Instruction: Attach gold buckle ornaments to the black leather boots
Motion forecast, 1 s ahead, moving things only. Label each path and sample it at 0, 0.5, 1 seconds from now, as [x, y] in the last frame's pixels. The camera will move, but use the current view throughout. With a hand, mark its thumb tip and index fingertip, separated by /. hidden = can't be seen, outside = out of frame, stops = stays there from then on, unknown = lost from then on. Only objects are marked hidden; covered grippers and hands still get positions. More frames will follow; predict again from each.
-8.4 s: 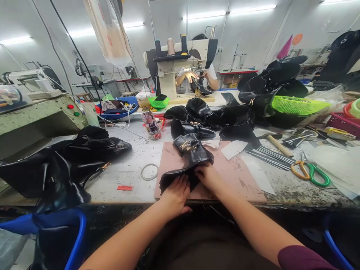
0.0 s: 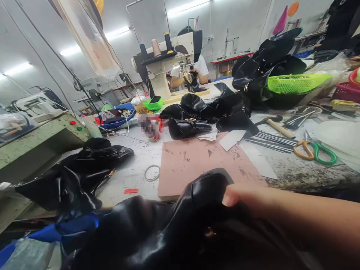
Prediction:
black leather boot with gold buckle: [169, 221] [161, 211] [156, 185]
right hand: [222, 197]/[219, 211] [216, 202]/[198, 198] [216, 209]/[199, 204]

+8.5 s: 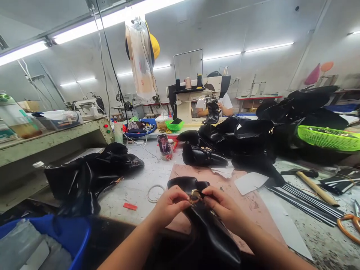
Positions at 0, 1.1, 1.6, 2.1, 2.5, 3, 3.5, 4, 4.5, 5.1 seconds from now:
black leather boot with gold buckle: [205, 221] [208, 225] [205, 221] [186, 215] [186, 236] [200, 222] [202, 220] [204, 222] [203, 225] [203, 227]
left hand: [191, 203]/[190, 201] [211, 200]/[214, 194] [217, 206]/[217, 204] [191, 198]/[194, 203] [190, 220]/[194, 223] [205, 208]/[207, 202] [206, 203]/[209, 197] [210, 205]/[212, 204] [209, 204]/[210, 203] [211, 210]/[214, 210]
right hand: [203, 198]/[200, 201] [215, 196]/[214, 192] [217, 194]/[214, 194] [192, 242]/[184, 245] [215, 211]/[206, 204] [232, 189]/[229, 186] [220, 201]/[217, 204] [225, 200]/[218, 198] [218, 216]/[214, 210] [216, 219]/[215, 210]

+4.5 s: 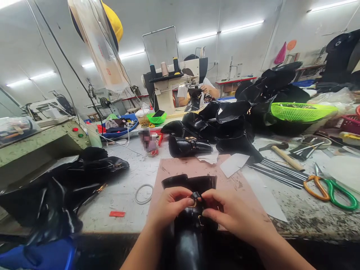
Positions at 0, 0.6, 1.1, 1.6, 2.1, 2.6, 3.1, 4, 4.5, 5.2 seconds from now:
black leather boot with gold buckle: [190, 225] [190, 228] [191, 231] [193, 234] [196, 222] [192, 235] [189, 236] [191, 233] stops
left hand: [195, 201]/[197, 199] [197, 207]/[200, 206] [202, 216]/[206, 212] [205, 223]/[209, 221] [204, 226]/[204, 233] [196, 214]/[201, 215] [200, 217]/[200, 217] [201, 224]/[202, 225] [201, 230]/[203, 230] [204, 238]/[206, 237]
right hand: [204, 212]/[200, 206] [203, 216]/[201, 206] [205, 212]/[208, 219] [207, 209]/[199, 211] [211, 199]/[208, 201] [209, 211]/[202, 200] [207, 218]/[199, 214] [197, 228]/[194, 227] [211, 239]/[200, 227] [202, 220]/[199, 212]

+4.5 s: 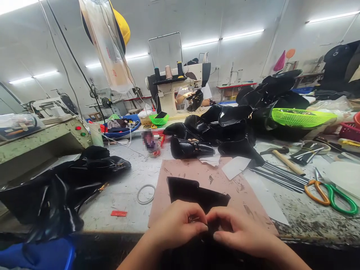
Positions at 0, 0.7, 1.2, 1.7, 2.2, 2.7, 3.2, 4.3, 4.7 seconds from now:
black leather boot with gold buckle: [197, 232] [198, 230] [196, 233] [195, 237] [195, 239] [195, 237] [195, 237] [191, 239] [191, 239]
left hand: [205, 229]/[207, 230] [208, 238]/[211, 237] [199, 222]/[201, 224] [201, 222]/[202, 224] [201, 232]/[206, 223] [203, 225]/[200, 217] [202, 228]/[203, 219] [202, 234]/[201, 225] [200, 231]/[197, 217]
right hand: [216, 238]/[204, 227] [206, 219]/[202, 212] [219, 204]/[216, 203] [212, 209]/[208, 209] [209, 209]/[206, 207] [211, 219]/[206, 215] [212, 220]/[208, 224] [206, 230]/[205, 226] [206, 220]/[208, 227]

